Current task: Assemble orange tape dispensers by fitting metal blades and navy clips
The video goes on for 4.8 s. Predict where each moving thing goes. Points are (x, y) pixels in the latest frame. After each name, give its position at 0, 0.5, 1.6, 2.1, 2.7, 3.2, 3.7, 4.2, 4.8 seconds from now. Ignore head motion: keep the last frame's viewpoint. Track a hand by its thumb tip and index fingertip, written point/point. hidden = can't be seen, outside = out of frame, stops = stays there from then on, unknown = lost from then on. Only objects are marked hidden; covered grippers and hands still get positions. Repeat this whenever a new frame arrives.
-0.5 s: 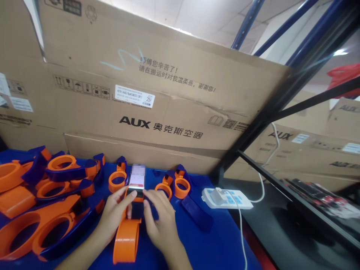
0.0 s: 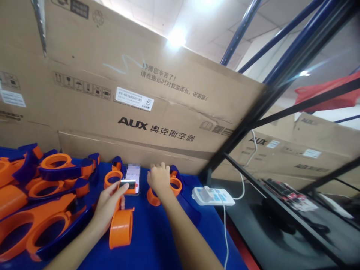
orange tape dispenser body: (122, 218) (121, 217) (118, 223) (121, 221) (124, 215) (123, 215) (121, 218) (121, 217) (117, 223)
dark metal blade piece: (128, 184) (128, 186) (127, 188) (127, 187) (127, 182) (126, 183) (127, 184) (128, 183) (132, 191)
small navy clip: hidden hidden (138, 181) (136, 182) (141, 184) (143, 184) (140, 186) stops
left hand: (128, 183)/(128, 184) (129, 184)/(130, 183) (126, 185)/(135, 180) (127, 183)/(132, 184) (127, 181)/(128, 175) (126, 180)/(131, 178) (129, 181)/(132, 178) (129, 181)/(132, 178) (131, 186)/(134, 196)
right hand: (150, 171)/(152, 170) (143, 175)/(145, 169) (142, 183)/(137, 185) (142, 186)/(139, 181) (141, 185)/(139, 180) (144, 185)/(141, 189) (138, 192)/(138, 175) (138, 195)/(139, 174) (141, 195)/(141, 172)

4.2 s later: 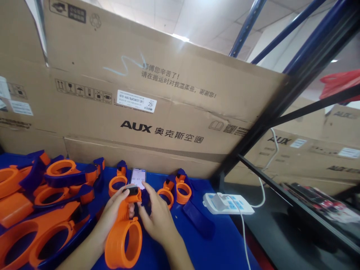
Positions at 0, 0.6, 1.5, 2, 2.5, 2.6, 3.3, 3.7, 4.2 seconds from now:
orange tape dispenser body: (124, 229) (119, 237) (118, 233) (120, 231) (127, 229) (127, 229) (132, 231) (127, 229) (129, 228)
dark metal blade piece: (132, 191) (136, 200) (131, 193) (129, 192) (131, 192) (131, 192) (133, 196) (129, 191) (127, 191)
small navy clip: (145, 197) (144, 194) (143, 191) (143, 193) (143, 192) (142, 193) (144, 194) (139, 193) (137, 192)
left hand: (132, 189)/(136, 185) (134, 194)/(138, 205) (128, 189)/(137, 189) (129, 188)/(135, 192) (131, 192)/(133, 190) (132, 193)/(133, 189) (136, 197)/(134, 187) (132, 191)/(129, 180) (134, 195)/(131, 184)
right hand: (142, 204)/(143, 182) (145, 205)/(144, 180) (147, 198)/(144, 181) (143, 199)/(143, 186) (143, 199)/(143, 185) (142, 198)/(143, 185) (143, 198)/(143, 192) (142, 202)/(137, 185) (142, 201)/(137, 188)

